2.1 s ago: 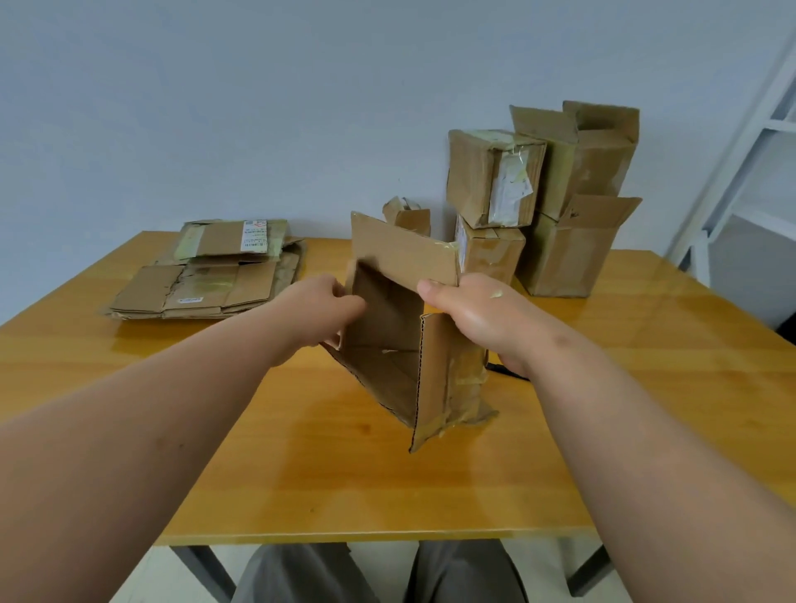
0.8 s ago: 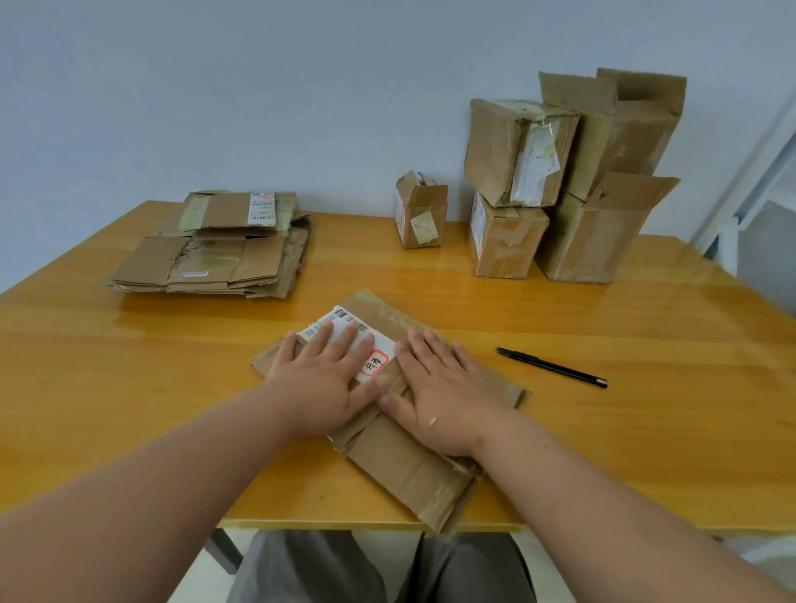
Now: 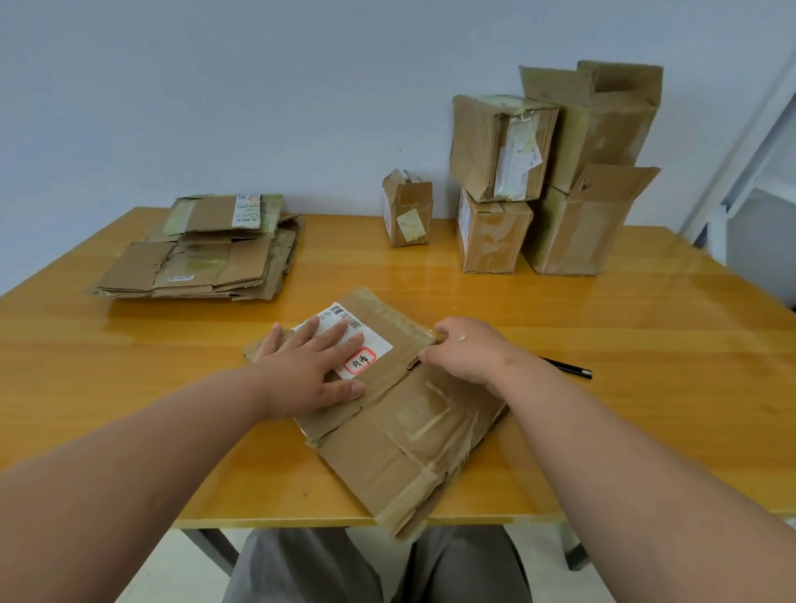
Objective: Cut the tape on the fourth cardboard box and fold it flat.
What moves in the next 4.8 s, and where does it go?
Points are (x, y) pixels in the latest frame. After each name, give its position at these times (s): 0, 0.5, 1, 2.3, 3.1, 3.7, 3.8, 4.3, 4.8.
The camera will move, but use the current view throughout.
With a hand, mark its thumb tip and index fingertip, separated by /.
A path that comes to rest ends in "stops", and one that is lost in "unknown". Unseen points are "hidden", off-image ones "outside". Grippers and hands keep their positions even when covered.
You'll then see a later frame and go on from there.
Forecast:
medium cardboard box with white shipping label: (386, 395) (393, 392) (392, 376) (392, 391) (355, 301) (210, 179) (190, 160) (211, 218) (217, 188)
left hand: (377, 380)/(365, 332) (364, 370)/(361, 330) (392, 460)/(367, 353) (384, 462)/(363, 376) (315, 335)/(298, 321) (170, 201)/(147, 169) (147, 186)/(131, 159) (173, 244)/(174, 239) (229, 183)/(236, 170)
right hand: (421, 348)/(433, 340) (427, 342)/(434, 345) (443, 339)/(465, 319) (402, 449)/(441, 366) (434, 315)/(447, 268) (293, 212)/(324, 185) (261, 202)/(289, 176) (239, 250)/(258, 238) (337, 239)/(339, 228)

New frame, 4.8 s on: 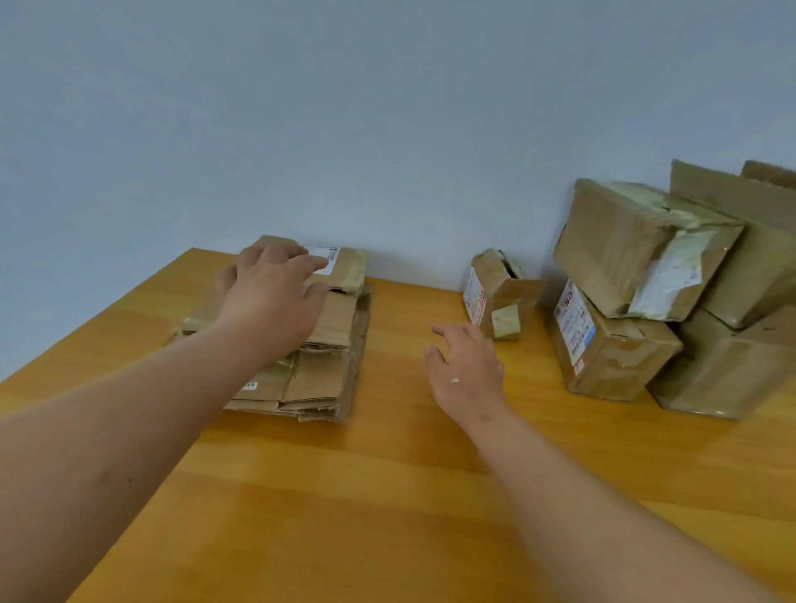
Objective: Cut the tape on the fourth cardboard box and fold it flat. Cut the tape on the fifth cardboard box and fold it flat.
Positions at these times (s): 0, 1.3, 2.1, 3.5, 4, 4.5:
medium cardboard box with white shipping label: (313, 293) (292, 290) stops
small taped cardboard box: (498, 296) (480, 428) (497, 426) (516, 468) (508, 465) (504, 446)
left hand: (319, 273)/(327, 251) (490, 421)/(490, 356) (481, 427)/(513, 399) (559, 463)/(495, 375) (517, 495)/(521, 409) (512, 511)/(537, 384)
right hand: (431, 344)/(431, 324) (589, 421)/(564, 419) (557, 387)/(555, 390) (587, 420)/(555, 464) (601, 443)/(562, 461) (587, 440)/(556, 462)

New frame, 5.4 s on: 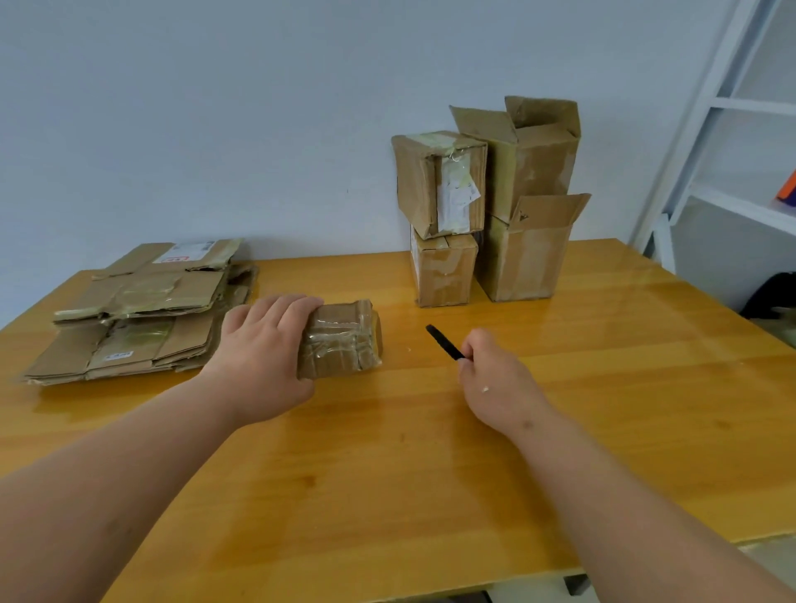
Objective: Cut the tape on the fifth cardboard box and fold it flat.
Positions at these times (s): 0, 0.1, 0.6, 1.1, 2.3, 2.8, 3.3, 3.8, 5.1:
small taped cardboard box: (333, 339) (339, 343) (345, 344) (345, 344) (346, 334) (361, 336) (354, 342) stops
slim black utility knife: (453, 351) (433, 344) (407, 341) (405, 339) (420, 376) (407, 334) (416, 329) (406, 322) (368, 337)
left hand: (318, 375)/(322, 294) (322, 380)/(327, 302) (322, 385)/(332, 302) (324, 382)/(335, 295) (325, 369)/(331, 277) (367, 364)/(358, 282) (340, 397)/(333, 317) (330, 391)/(317, 315) (323, 388)/(337, 300)
right hand: (462, 354)/(461, 360) (443, 348)/(439, 352) (419, 348)/(396, 339) (418, 345)/(396, 341) (430, 381)/(415, 385) (386, 337)/(390, 326) (409, 332)/(398, 341) (416, 326)/(405, 343) (397, 336)/(393, 346)

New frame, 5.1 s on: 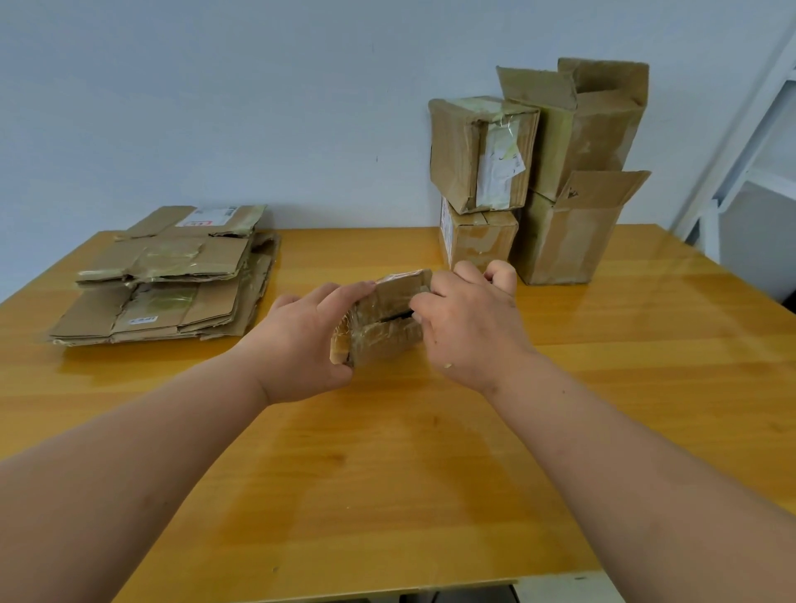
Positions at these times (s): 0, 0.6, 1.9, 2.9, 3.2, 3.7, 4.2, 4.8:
small taped cardboard box: (383, 318) (367, 314) (376, 309) (411, 340) (411, 342) (406, 343) (398, 344) (398, 346)
slim black utility knife: (404, 315) (491, 312) (475, 305) (445, 339) (448, 323) (431, 329) (419, 329) (408, 330)
left hand: (355, 365)/(374, 274) (337, 364)/(345, 271) (372, 369)/(360, 266) (416, 323)/(412, 257) (410, 329)/(414, 263) (401, 331)/(407, 267) (393, 334)/(393, 271) (389, 336)/(390, 276)
right hand: (435, 316)/(430, 326) (520, 317)/(508, 324) (481, 309)/(477, 326) (463, 343)/(450, 330) (459, 334)/(449, 335) (445, 332)/(440, 342) (434, 335)/(431, 344) (422, 334)/(422, 339)

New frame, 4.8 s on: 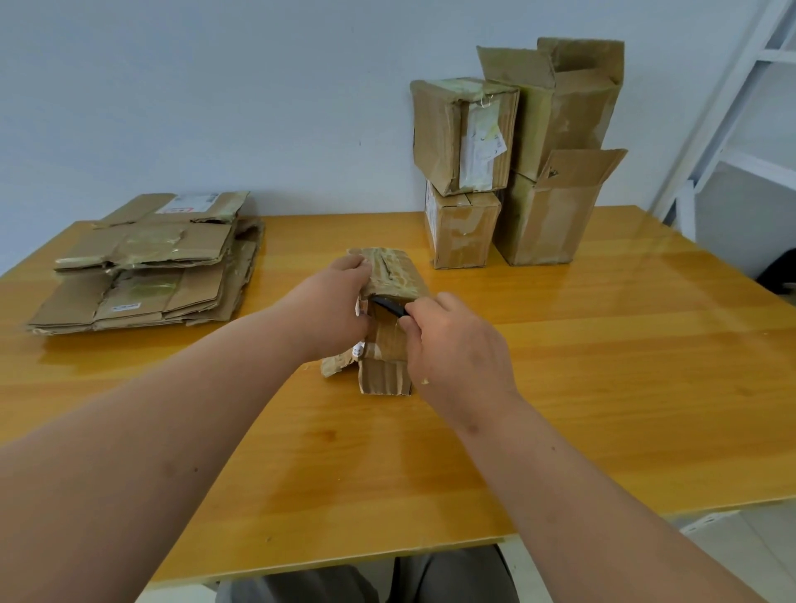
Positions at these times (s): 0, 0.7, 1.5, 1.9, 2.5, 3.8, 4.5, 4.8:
small taped cardboard box: (384, 324) (403, 326) (399, 326) (401, 327) (412, 327) (392, 337) (389, 327) (387, 327)
slim black utility knife: (393, 307) (436, 310) (415, 320) (422, 316) (475, 317) hidden hidden hidden
left hand: (375, 315)/(375, 256) (390, 316)/(391, 259) (385, 326)/(382, 282) (387, 324)/(383, 276) (404, 328)/(390, 280) (390, 364)/(379, 287) (387, 325)/(344, 293) (326, 293)/(336, 287)
right hand: (407, 310)/(408, 316) (451, 311)/(452, 324) (426, 319)/(426, 331) (435, 316)/(435, 327) (490, 315)/(487, 329) (378, 301)/(399, 296) (450, 291)/(431, 292) (448, 291)/(430, 288)

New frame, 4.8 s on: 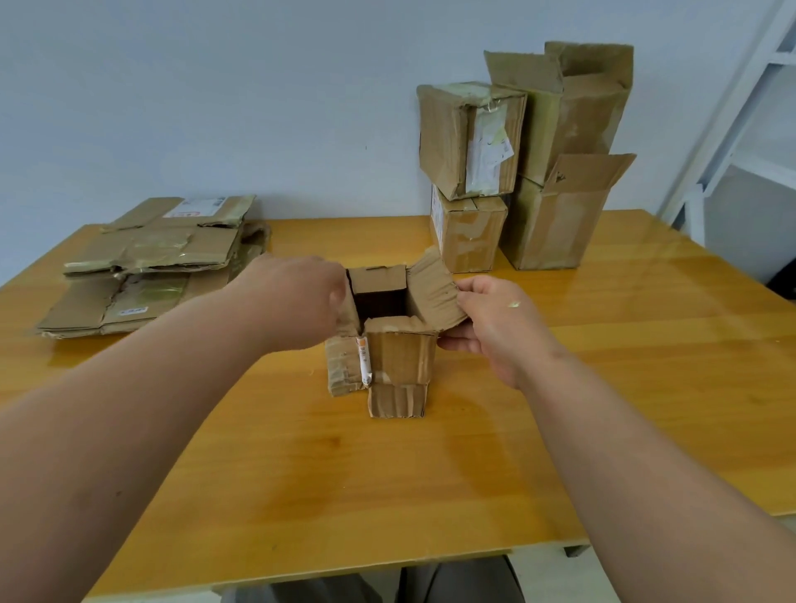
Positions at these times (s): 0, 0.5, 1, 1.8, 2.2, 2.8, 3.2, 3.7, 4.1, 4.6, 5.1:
small taped cardboard box: (393, 333) (390, 331) (382, 330) (361, 363) (367, 388) (360, 398) (360, 398) (345, 391) (353, 309) (369, 401) (366, 403)
left hand: (333, 298)/(342, 293) (376, 290)/(352, 274) (368, 251)/(342, 276) (293, 299)/(294, 313) (380, 373)/(370, 322) (368, 398)/(362, 341) (367, 397)/(353, 336) (304, 371)/(293, 322) (257, 278)/(264, 253) (356, 385)/(357, 343) (371, 398)/(361, 342)
right hand: (454, 297)/(437, 293) (444, 277)/(425, 277) (394, 323)/(384, 310) (415, 332)/(433, 274) (426, 359)/(410, 314) (365, 402)/(368, 354) (362, 401)/(368, 353) (348, 410)/(357, 384) (371, 320)/(375, 310) (387, 376)/(393, 307) (375, 392)/(382, 345)

